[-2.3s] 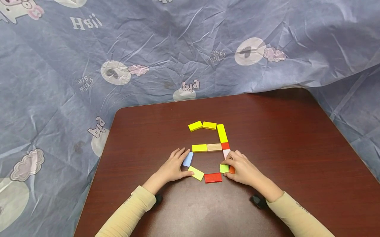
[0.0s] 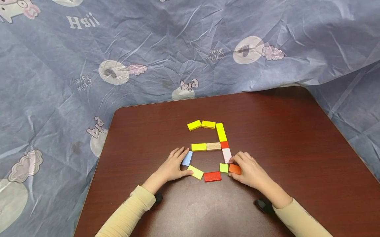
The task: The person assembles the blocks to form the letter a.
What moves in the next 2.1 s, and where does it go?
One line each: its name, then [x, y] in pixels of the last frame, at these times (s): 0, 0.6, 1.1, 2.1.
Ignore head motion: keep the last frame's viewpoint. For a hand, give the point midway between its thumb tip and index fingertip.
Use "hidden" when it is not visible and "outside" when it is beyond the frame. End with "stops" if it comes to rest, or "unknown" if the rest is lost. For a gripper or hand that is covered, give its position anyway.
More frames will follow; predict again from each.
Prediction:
right hand: [234, 169] [240, 171] [240, 171] [234, 154]

